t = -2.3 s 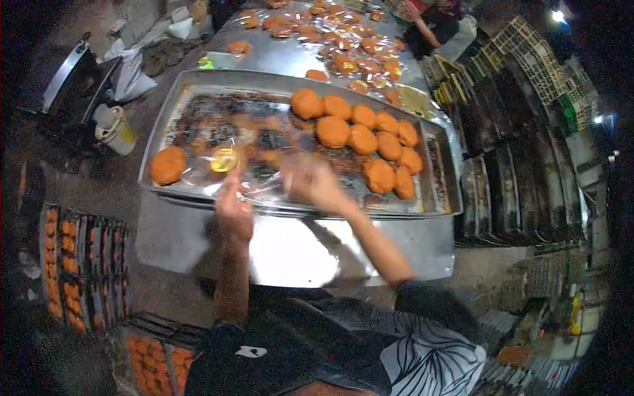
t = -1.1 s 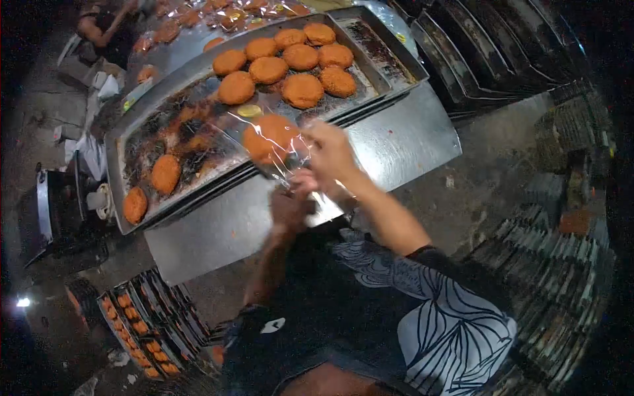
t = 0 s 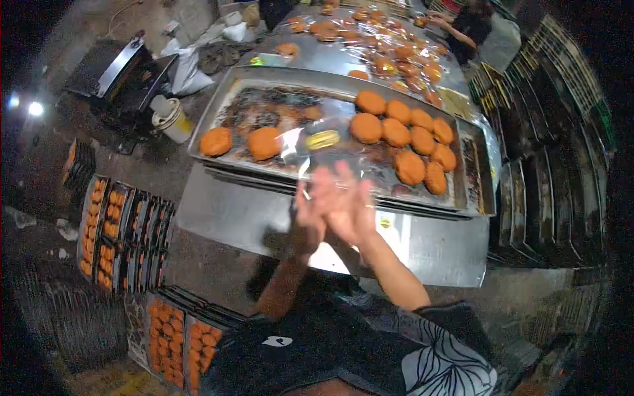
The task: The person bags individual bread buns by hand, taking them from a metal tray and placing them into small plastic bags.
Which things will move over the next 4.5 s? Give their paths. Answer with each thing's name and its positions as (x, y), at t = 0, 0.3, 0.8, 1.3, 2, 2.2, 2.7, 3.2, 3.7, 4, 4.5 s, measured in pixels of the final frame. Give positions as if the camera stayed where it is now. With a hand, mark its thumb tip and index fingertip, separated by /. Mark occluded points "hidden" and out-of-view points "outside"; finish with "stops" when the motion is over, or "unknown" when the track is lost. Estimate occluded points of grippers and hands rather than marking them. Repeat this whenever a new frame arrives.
round orange bun: (215, 142) (214, 144) (269, 154) (353, 191) hidden hidden hidden hidden hidden hidden hidden
round orange bun: (265, 143) (265, 143) (265, 143) (265, 143) (265, 143) (265, 143) (383, 176) (340, 189) (356, 194) (435, 114) hidden
clear plastic bag with yellow label: (321, 156) (183, 199) (220, 155) (363, 195) hidden hidden hidden hidden hidden hidden hidden
clear plastic bag with yellow label: hidden hidden hidden hidden (395, 251) (392, 249) (297, 169) (333, 144) (382, 191) (467, 133) hidden
left hand: (326, 205)/(321, 192) (182, 202)/(185, 193) (227, 169)/(232, 151) (373, 236)/(377, 228) (400, 263)/(397, 260) (413, 258)/(412, 254) (298, 167)/(304, 162) (336, 172)/(330, 148) (377, 208)/(388, 204) (385, 272)/(389, 262) (397, 268)/(395, 265)
right hand: (361, 185)/(335, 173) (220, 152)/(208, 137) (271, 180)/(269, 148) (393, 194)/(395, 184) (405, 268)/(407, 258) (410, 253)/(405, 244) (373, 177)/(387, 169) (340, 205)/(370, 164) (393, 227)/(425, 204) (446, 150)/(448, 141) (399, 277)/(398, 271)

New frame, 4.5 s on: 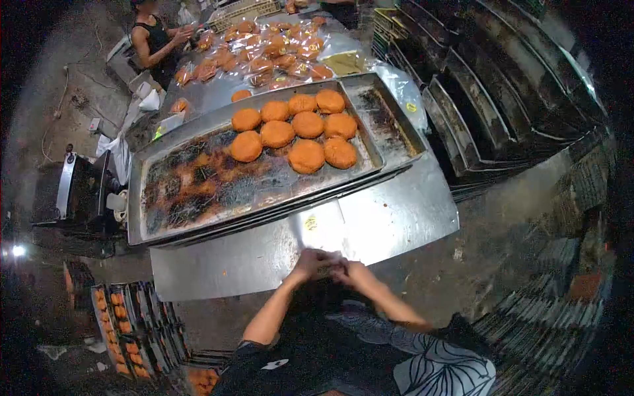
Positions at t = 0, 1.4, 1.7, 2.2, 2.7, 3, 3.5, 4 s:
round orange bun: (306, 155) (262, 207) (266, 211) (268, 220) hidden hidden hidden hidden
clear plastic bag with yellow label: (319, 245) (217, 204) (244, 208) (251, 224) hidden hidden hidden hidden
clear plastic bag with yellow label: hidden hidden hidden hidden (314, 247) (330, 250) (314, 244) (258, 163)
left hand: (331, 260)/(330, 258) (232, 217)/(227, 202) (245, 220)/(258, 203) (261, 245)/(263, 232) (324, 260)/(325, 255) (335, 257)/(336, 253) (315, 241)/(316, 234) (265, 193)/(259, 179)
right hand: (335, 269)/(334, 263) (252, 242)/(253, 197) (260, 241)/(283, 196) (258, 244)/(274, 204) (306, 257)/(302, 241) (338, 267)/(336, 262) (326, 241)/(329, 235) (288, 177)/(271, 167)

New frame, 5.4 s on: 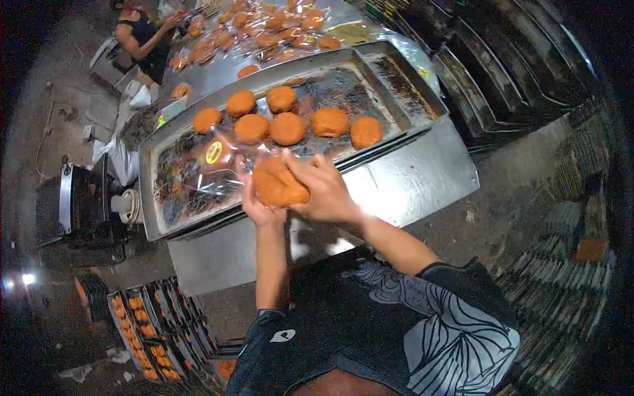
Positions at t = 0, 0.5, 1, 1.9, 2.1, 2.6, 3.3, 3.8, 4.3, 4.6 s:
round orange bun: (278, 182) (308, 143) (305, 145) hidden hidden hidden hidden hidden hidden hidden
round orange bun: (329, 122) (329, 122) (329, 122) (329, 122) (329, 122) (321, 119) (285, 174) hidden hidden hidden
clear plastic bag with yellow label: (230, 166) (318, 143) (311, 145) hidden hidden hidden hidden hidden hidden hidden
clear plastic bag with yellow label: hidden hidden hidden (361, 207) (348, 160) (213, 195) (279, 169) hidden hidden hidden
clear plastic bag with yellow label: hidden hidden hidden hidden hidden hidden hidden (351, 215) (360, 196) (299, 177)
left hand: (249, 176)/(250, 152) (367, 227)/(365, 216) (371, 233)/(362, 227) (378, 214)/(376, 211) (370, 210)/(365, 196) (204, 197)/(210, 186) (298, 186)/(311, 175) (354, 223)/(352, 220) (390, 222)/(386, 215) (298, 172)/(309, 166)
right hand: (292, 194)/(286, 142) (345, 78)/(345, 83) (324, 121)/(332, 121) (375, 225)/(372, 219) (385, 172)/(364, 167) (311, 133)/(320, 109) (314, 197)/(336, 158) (359, 232)/(357, 226) (386, 194)/(373, 195) (321, 183)/(320, 170)

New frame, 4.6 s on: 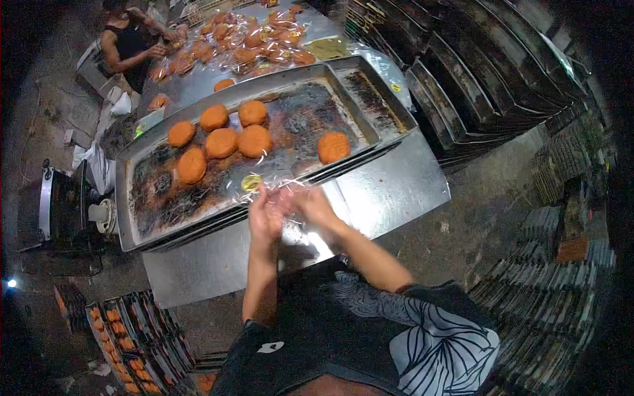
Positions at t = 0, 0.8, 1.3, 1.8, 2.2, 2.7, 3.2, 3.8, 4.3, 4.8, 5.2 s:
round orange bun: (333, 148) (241, 182) hidden hidden hidden hidden hidden hidden hidden hidden hidden
round orange bun: (255, 141) (255, 141) (255, 141) (255, 141) (255, 141) (208, 181) (233, 181) hidden hidden hidden hidden
round orange bun: (222, 143) (222, 143) (222, 143) (222, 143) (222, 143) (222, 143) (222, 143) (222, 143) (222, 143) (209, 141) (203, 201)
clear plastic bag with yellow label: (266, 191) (231, 180) hidden hidden hidden hidden hidden hidden hidden hidden hidden
clear plastic bag with yellow label: hidden hidden (309, 223) (325, 227) (261, 170) (160, 204) (225, 178) hidden hidden hidden hidden
clear plastic bag with yellow label: hidden hidden hidden hidden hidden hidden hidden hidden (280, 190) (137, 219) (182, 185)
left hand: (264, 187)/(275, 181) (253, 196)/(260, 187) (321, 238)/(321, 237) (335, 243)/(328, 241) (254, 195)/(256, 180) (159, 204)/(162, 195) (238, 191)/(250, 181) (320, 240)/(320, 238) (311, 219)/(310, 218) (134, 226)/(136, 218) (189, 207)/(190, 186)
right hand: (286, 197)/(286, 185) (271, 200)/(284, 174) (315, 235)/(315, 236) (343, 241)/(347, 243) (290, 176)/(266, 172) (212, 199)/(208, 161) (250, 209)/(267, 175) (322, 246)/(320, 247) (311, 180)/(296, 179) (207, 151)/(208, 133) (203, 213)/(201, 172)

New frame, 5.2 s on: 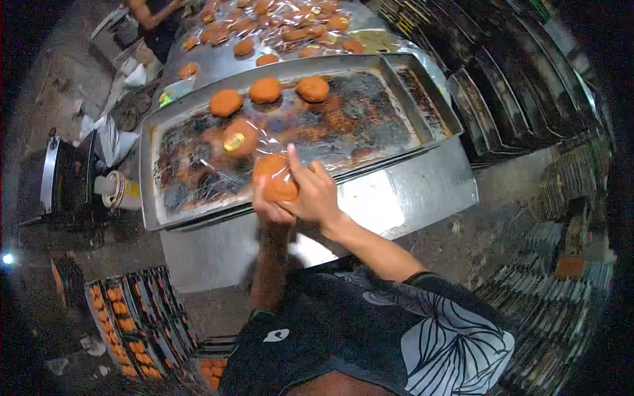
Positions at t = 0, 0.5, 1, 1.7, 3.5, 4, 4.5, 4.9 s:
round orange bun: (240, 138) (240, 138) (240, 138) (240, 138) (240, 138) (240, 138) (237, 140) (209, 179)
clear plastic bag with yellow label: hidden hidden (385, 210) (211, 180) hidden hidden hidden hidden
clear plastic bag with yellow label: hidden hidden hidden hidden (359, 197) (228, 182) (166, 195) (159, 197)
left hand: (260, 183)/(257, 160) (380, 234)/(381, 223) (392, 220)/(387, 223) (213, 187)/(211, 176) (388, 208)/(384, 207) (248, 206)/(247, 200) (162, 206)/(168, 191) (169, 202)/(156, 197)
right hand: (275, 192)/(291, 144) (343, 71)/(346, 56) (395, 224)/(394, 221) (302, 95)/(313, 74) (373, 186)/(357, 181) (252, 189)/(244, 175) (237, 158)/(214, 141) (212, 204)/(189, 166)

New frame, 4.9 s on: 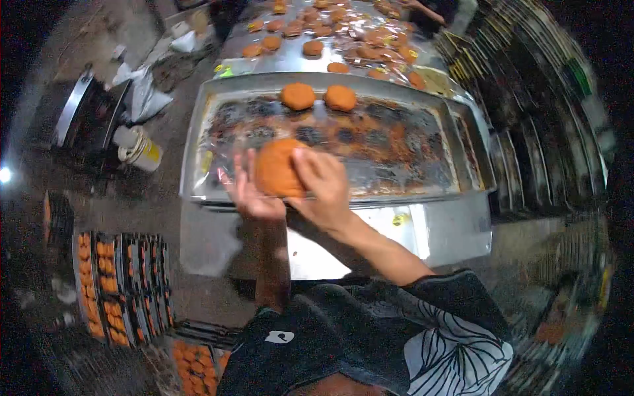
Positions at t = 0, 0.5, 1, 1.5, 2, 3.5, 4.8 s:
round orange bun: (282, 167) (367, 181) (421, 65) hidden hidden hidden hidden
round orange bun: (340, 98) (340, 98) (340, 98) (340, 98) (340, 98) (363, 191) hidden
clear plastic bag with yellow label: (223, 168) (371, 159) (447, 73) hidden hidden hidden hidden
clear plastic bag with yellow label: hidden hidden hidden (409, 236) (414, 211) (402, 181) hidden
left hand: (237, 178)/(216, 168) (383, 185)/(394, 164) (430, 232)/(425, 230) (413, 242)/(413, 240) (440, 239)/(443, 229) (405, 204)/(411, 202) (422, 247)/(421, 244)
right hand: (294, 195)/(298, 150) (382, 197)/(429, 162) (443, 80)/(441, 87) (418, 259)/(415, 255) (437, 208)/(426, 208) (432, 213)/(439, 190) (429, 254)/(427, 250)

